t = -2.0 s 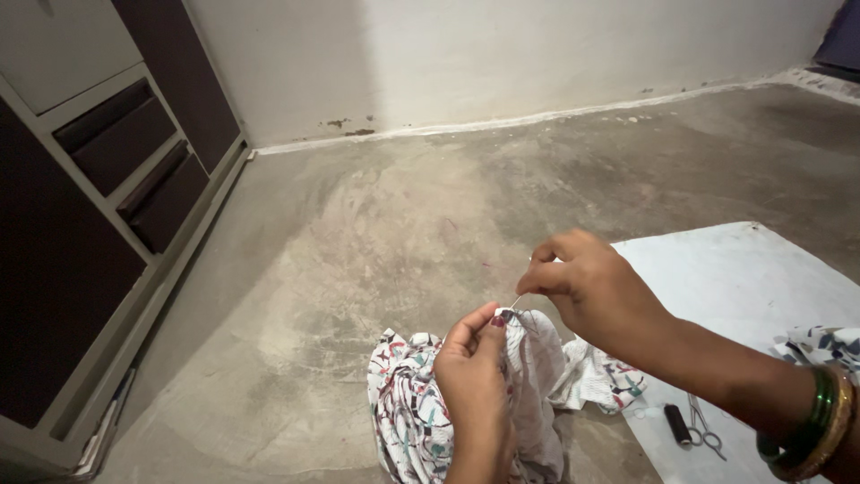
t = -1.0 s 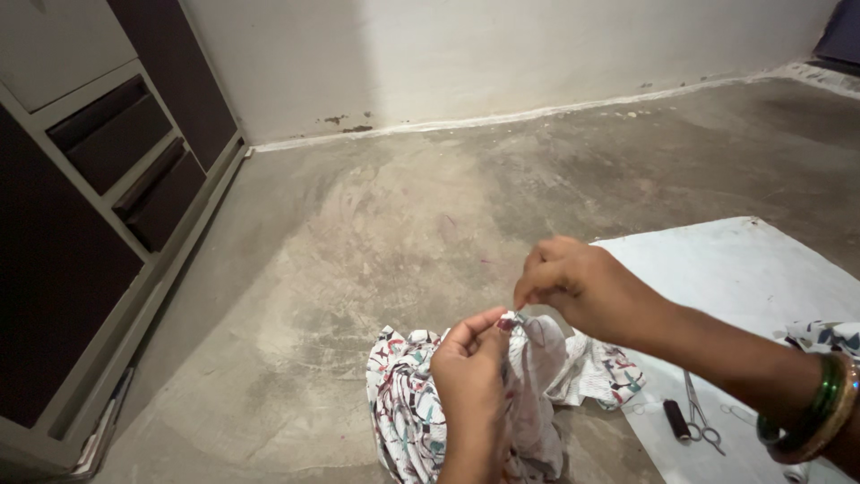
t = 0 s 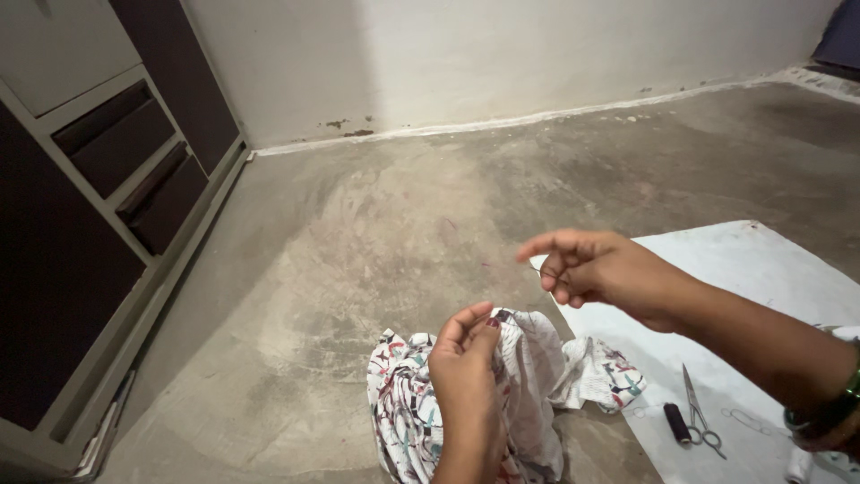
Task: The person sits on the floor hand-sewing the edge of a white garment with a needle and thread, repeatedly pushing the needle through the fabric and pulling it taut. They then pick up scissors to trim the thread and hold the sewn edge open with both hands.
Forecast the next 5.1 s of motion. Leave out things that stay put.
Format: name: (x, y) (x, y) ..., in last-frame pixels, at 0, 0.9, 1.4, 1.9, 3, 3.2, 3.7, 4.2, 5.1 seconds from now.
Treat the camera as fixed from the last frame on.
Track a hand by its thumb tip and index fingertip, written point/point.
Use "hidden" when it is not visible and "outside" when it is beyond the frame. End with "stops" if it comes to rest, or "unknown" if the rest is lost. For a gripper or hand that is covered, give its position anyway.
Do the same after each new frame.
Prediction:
sewing needle with thread: (551, 277) (522, 308) (518, 307) (517, 312) (538, 328) (543, 328) (537, 308) (532, 312) (533, 322)
left hand: (491, 327)/(489, 307) (503, 330)/(504, 313) (507, 328)/(512, 314) (509, 330)/(511, 315) (528, 339)/(535, 329) (531, 338)/(538, 330) (512, 329)/(518, 315) (511, 325)/(515, 311) (517, 330)/(523, 321)
right hand: (566, 286)/(525, 259) (534, 299)/(524, 297) (537, 295)/(525, 295) (535, 307)/(523, 303) (552, 311)/(536, 319) (559, 321)/(536, 322) (557, 301)/(537, 292) (550, 303)/(533, 300) (549, 315)/(538, 316)

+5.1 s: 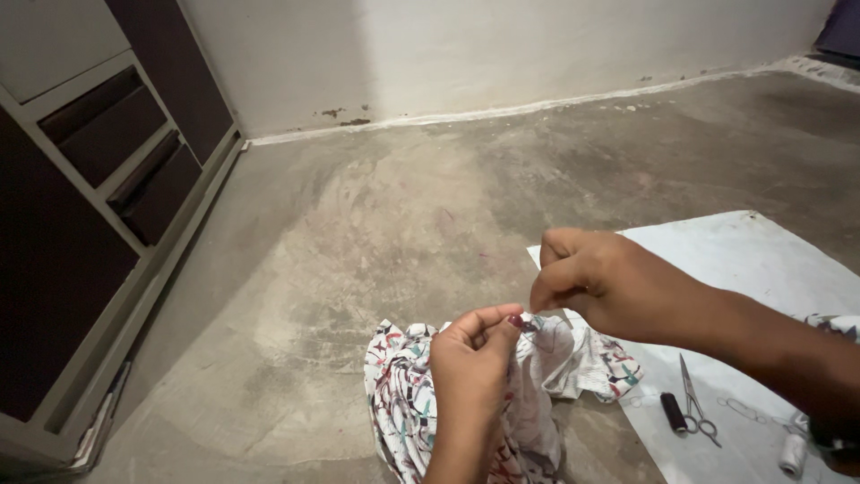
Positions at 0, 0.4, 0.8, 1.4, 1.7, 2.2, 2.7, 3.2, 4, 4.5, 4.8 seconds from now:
sewing needle with thread: (531, 313) (533, 319) (545, 316) (535, 316) (545, 301) (530, 298) (529, 305) (536, 318) (541, 265) (525, 289) (526, 307)
left hand: (515, 321)/(521, 312) (517, 322)/(523, 311) (527, 324)/(530, 310) (525, 323)/(526, 310) (510, 318)/(513, 303) (506, 320)/(505, 300) (507, 323)/(506, 306) (517, 327)/(515, 313) (502, 321)/(496, 299) (505, 323)/(488, 285) (502, 321)/(490, 289)
right hand: (547, 306)/(536, 307) (550, 321)/(539, 323) (558, 316)/(550, 319) (547, 320)/(543, 321) (558, 296)/(544, 301) (544, 292)/(536, 288) (547, 296)/(536, 293) (544, 315)/(533, 317) (548, 277)/(534, 262) (532, 328)/(529, 318) (544, 342)/(545, 339)

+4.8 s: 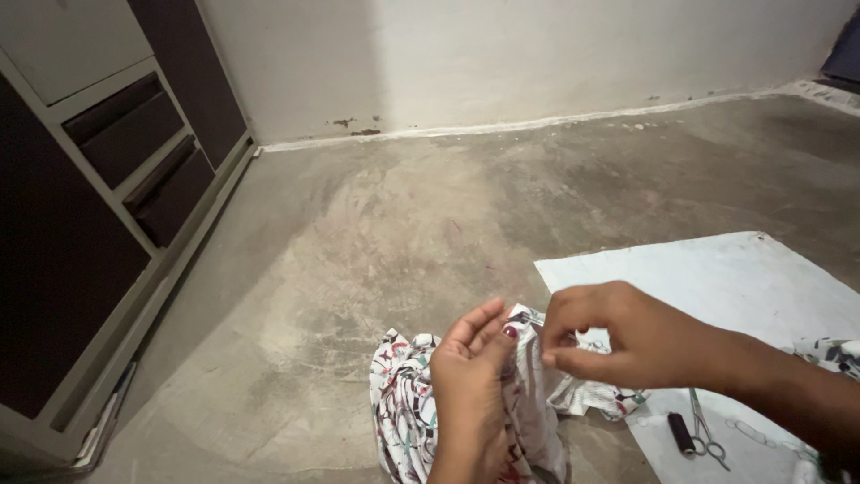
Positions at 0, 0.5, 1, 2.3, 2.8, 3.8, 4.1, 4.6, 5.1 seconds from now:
sewing needle with thread: (535, 320) (531, 312) (540, 305) (538, 307) (540, 316) (548, 334) (548, 339) (527, 340) (536, 321)
left hand: (510, 333)/(498, 301) (531, 336)/(521, 312) (531, 341)/(536, 338) (517, 327)/(526, 323) (526, 335)/(532, 320) (530, 339)/(536, 329) (534, 344)/(541, 328) (507, 325)/(502, 313) (507, 327)/(502, 316)
right hand: (552, 355)/(553, 353) (549, 330)/(540, 336) (545, 314)/(543, 320) (566, 298)/(545, 300) (554, 311)/(544, 312) (556, 331)/(539, 326) (560, 322)/(544, 320) (544, 367)/(540, 349) (555, 315)/(548, 325)

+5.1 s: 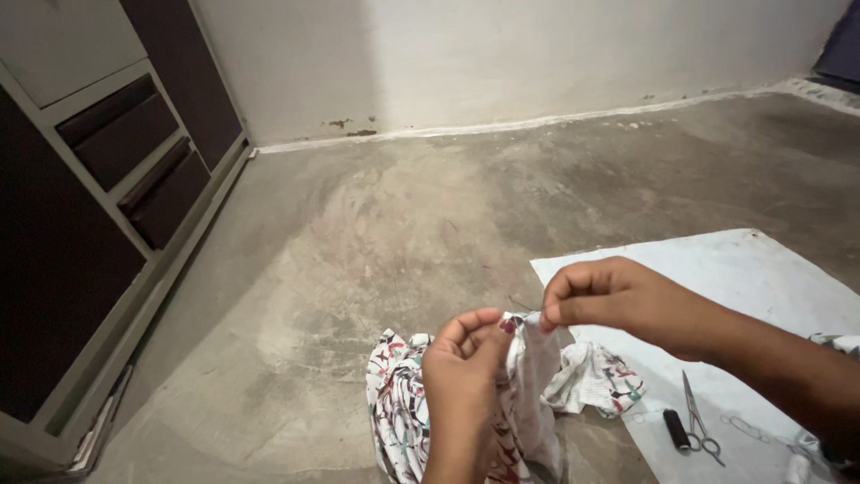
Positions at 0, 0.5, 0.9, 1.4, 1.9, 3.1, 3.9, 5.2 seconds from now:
sewing needle with thread: (532, 320) (525, 344) (528, 304) (534, 349) (495, 310) (524, 321) (511, 315) (514, 321)
left hand: (504, 326)/(499, 315) (505, 315)/(499, 315) (525, 324)/(514, 315) (510, 327)/(506, 324) (499, 331)/(495, 313) (522, 329)/(506, 296) (509, 327)/(502, 307) (516, 332)/(507, 309)
right hand: (551, 314)/(544, 323) (553, 377)/(541, 367) (543, 299)/(547, 307) (555, 378)/(542, 368) (569, 354)/(552, 347) (551, 316)/(547, 302) (566, 372)/(549, 358) (548, 326)/(544, 318)

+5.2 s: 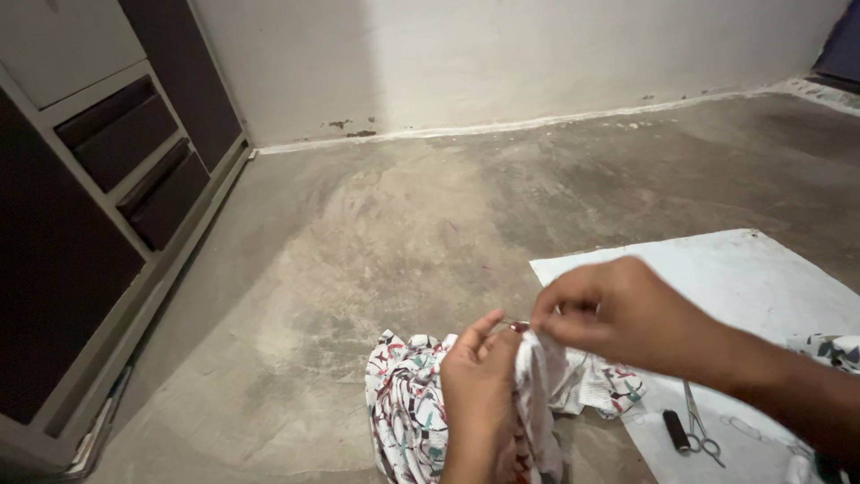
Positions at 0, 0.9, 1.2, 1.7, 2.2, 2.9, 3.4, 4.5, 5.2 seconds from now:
white patterned garment: (525, 397) (519, 397) (525, 397) (536, 401) (543, 407) (520, 400) stops
sewing needle with thread: (513, 321) (514, 319) (520, 320) (536, 312) (540, 286) hidden hidden (536, 284) (543, 268)
left hand: (515, 332)/(506, 310) (502, 328)/(508, 311) (521, 339)/(511, 311) (540, 337)/(545, 316) (558, 351)/(560, 336) (503, 330)/(517, 331) (510, 334)/(519, 318) (477, 327)/(473, 313) (487, 330)/(492, 318)
right hand: (547, 327)/(543, 318) (546, 323)/(546, 318) (536, 311)/(531, 308) (538, 301)/(537, 295) (539, 282)/(540, 275) (545, 312)/(519, 271) (522, 344)/(518, 330) (556, 293)/(541, 307) (540, 246)/(524, 270)

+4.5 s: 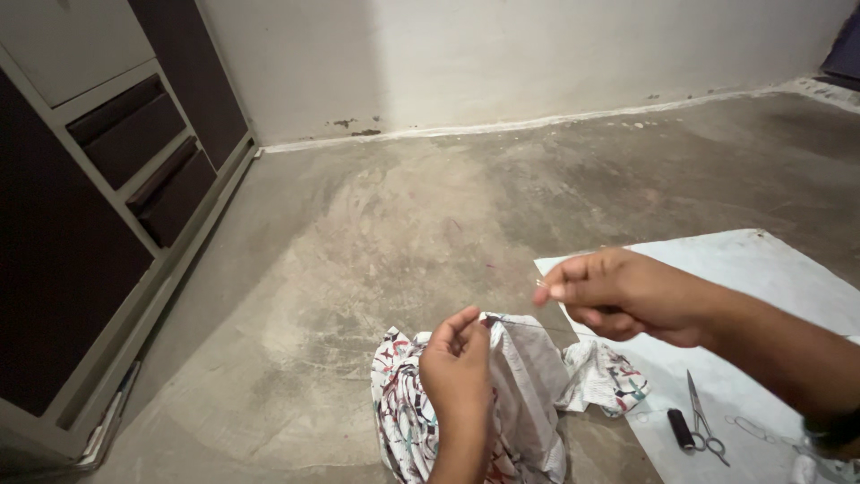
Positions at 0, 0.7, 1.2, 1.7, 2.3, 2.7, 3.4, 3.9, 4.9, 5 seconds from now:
sewing needle with thread: (540, 282) (547, 266) (652, 132) hidden hidden hidden hidden hidden hidden hidden
left hand: (481, 325)/(477, 311) (491, 328)/(496, 316) (502, 344)/(501, 329) (487, 339)/(488, 323) (489, 337)/(490, 323) (498, 330)/(501, 317) (523, 330)/(521, 313) (513, 323)/(508, 313) (504, 330)/(494, 316) (501, 327)/(489, 313)
right hand: (560, 291)/(545, 306) (545, 245)/(528, 269) (641, 138)/(623, 159) (567, 343)/(571, 326) (553, 358)/(555, 318) (538, 273)/(545, 309) (529, 266)/(530, 306) (540, 262)/(544, 303) (519, 338)/(538, 342) (517, 338)/(540, 342)

